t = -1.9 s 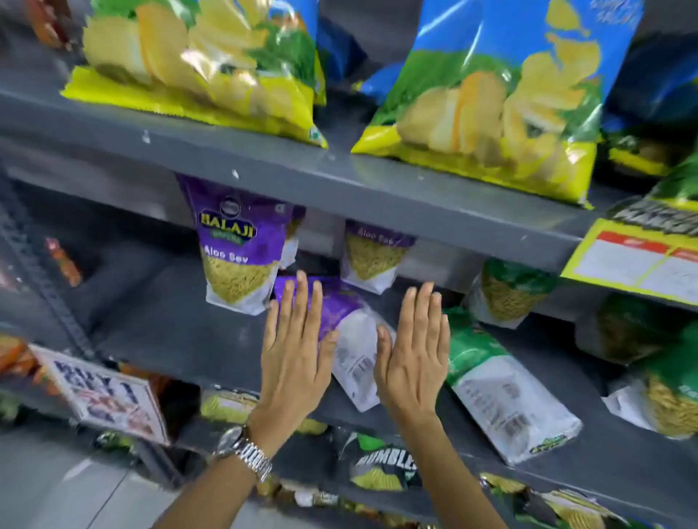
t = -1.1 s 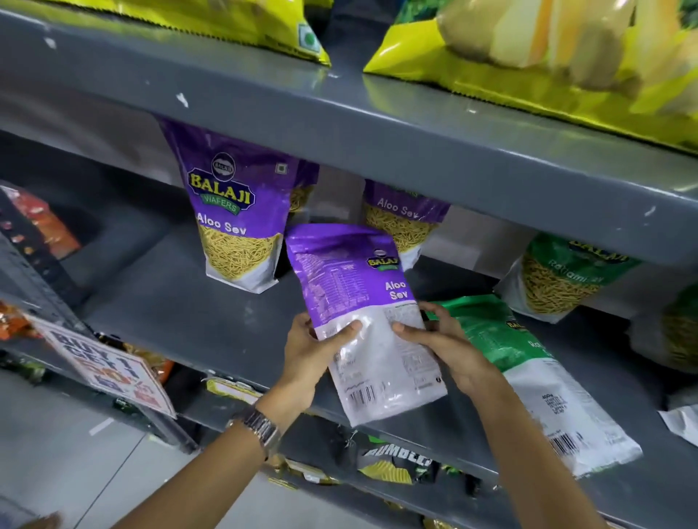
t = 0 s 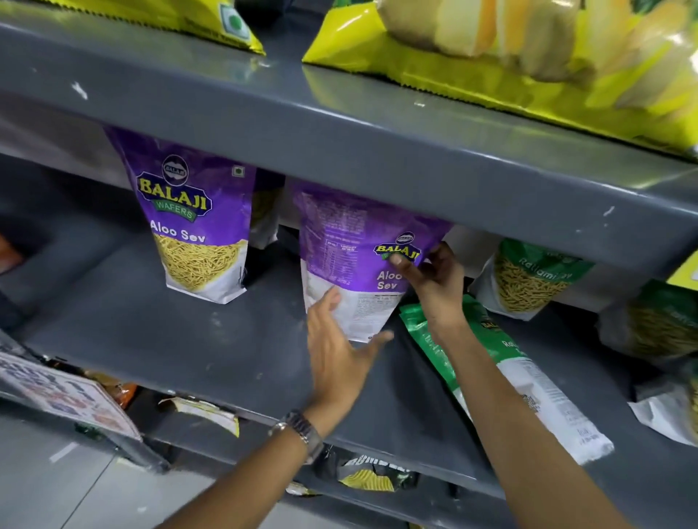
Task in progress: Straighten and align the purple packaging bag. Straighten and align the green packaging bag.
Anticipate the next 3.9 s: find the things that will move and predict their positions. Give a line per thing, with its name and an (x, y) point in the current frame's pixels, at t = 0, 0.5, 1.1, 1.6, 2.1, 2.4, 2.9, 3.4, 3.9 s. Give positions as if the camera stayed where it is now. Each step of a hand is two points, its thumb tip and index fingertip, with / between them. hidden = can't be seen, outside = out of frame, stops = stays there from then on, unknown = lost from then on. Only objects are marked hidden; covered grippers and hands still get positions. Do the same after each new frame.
purple Balaji Aloo Sev bag: (360, 262) (366, 258) (355, 265) (364, 260) (364, 263) (358, 276) stops
green Balaji Ratlami Sev bag: (518, 382) (518, 382) (518, 382) (518, 382) (518, 382) (518, 382) (500, 388) (570, 348) (588, 339)
left hand: (396, 330)/(339, 286) (386, 307)/(346, 273) (335, 305)/(333, 265) (333, 305)/(322, 265) (326, 300)/(323, 266) (315, 313)/(290, 292) (514, 403)/(493, 396) (563, 369)/(528, 322) (545, 360)/(516, 304)
right hand: (391, 261)/(406, 251) (364, 295)/(375, 282) (382, 289)/(405, 233) (371, 286)/(394, 262) (370, 287)/(395, 268) (419, 301)/(443, 289) (530, 369)/(529, 380) (593, 368)/(612, 337) (620, 358)/(635, 331)

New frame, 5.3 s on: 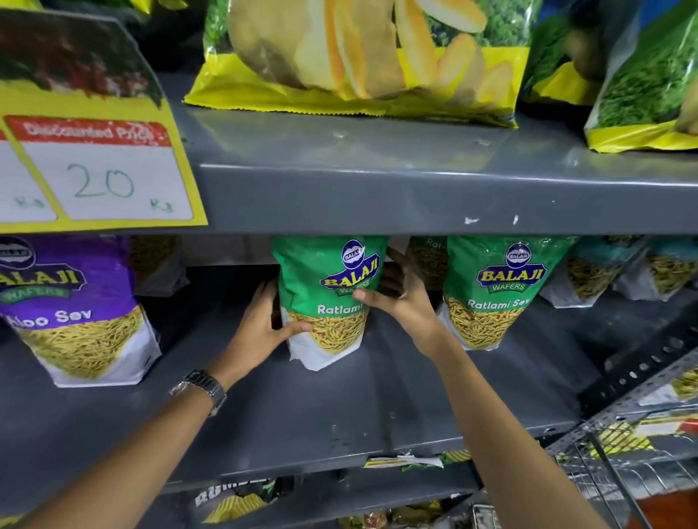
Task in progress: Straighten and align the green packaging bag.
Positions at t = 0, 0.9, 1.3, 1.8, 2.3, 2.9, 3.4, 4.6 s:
green Balaji Ratlami Sev bag: (327, 297) (330, 296) (337, 292) (337, 292) (337, 292) (337, 292) (337, 292) (359, 328)
green Balaji Ratlami Sev bag: (498, 286) (498, 286) (498, 286) (490, 292) (513, 308) (540, 338) (556, 345) (410, 421)
left hand: (319, 322)/(295, 282) (331, 323)/(301, 285) (351, 377)/(305, 336) (473, 297)/(446, 274) (497, 327)/(478, 328) (524, 370)/(493, 366) (514, 372)/(464, 337) (322, 373)/(314, 344)
right hand: (356, 295)/(381, 253) (351, 295)/(362, 272) (414, 312)/(430, 300) (528, 299)/(520, 295) (544, 327)/(534, 316) (569, 361)/(552, 349) (596, 385)/(595, 374) (375, 395)/(378, 359)

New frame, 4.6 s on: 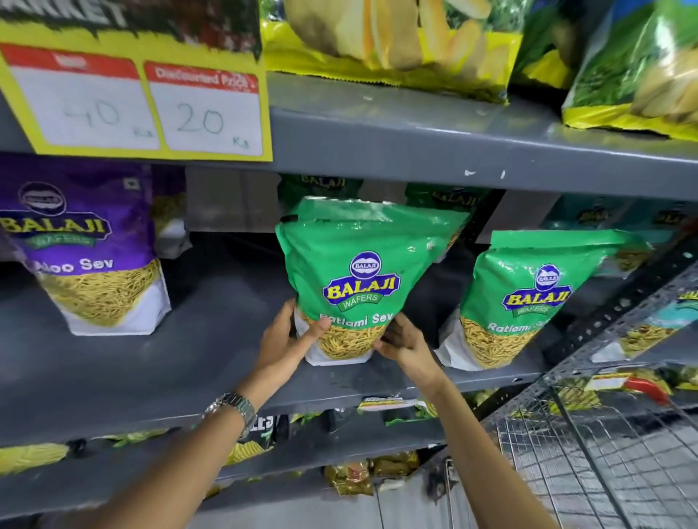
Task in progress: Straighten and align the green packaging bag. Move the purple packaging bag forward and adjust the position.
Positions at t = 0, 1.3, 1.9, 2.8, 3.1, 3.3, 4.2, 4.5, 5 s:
purple Balaji Aloo Sev bag: (82, 245) (82, 245) (92, 231) (58, 292) (51, 298) (54, 295) (53, 285) stops
green Balaji Ratlami Sev bag: (360, 284) (376, 306) stops
left hand: (329, 318)/(317, 299) (197, 343)/(182, 317) (67, 300)/(66, 274) (2, 384)/(32, 338) outside/(25, 343) (5, 391)/(29, 342) outside outside outside
right hand: (370, 345)/(373, 315) (296, 421)/(293, 397) (133, 315)/(150, 277) (107, 388)/(133, 342) (102, 391)/(128, 347) (102, 391)/(124, 350) outside outside outside

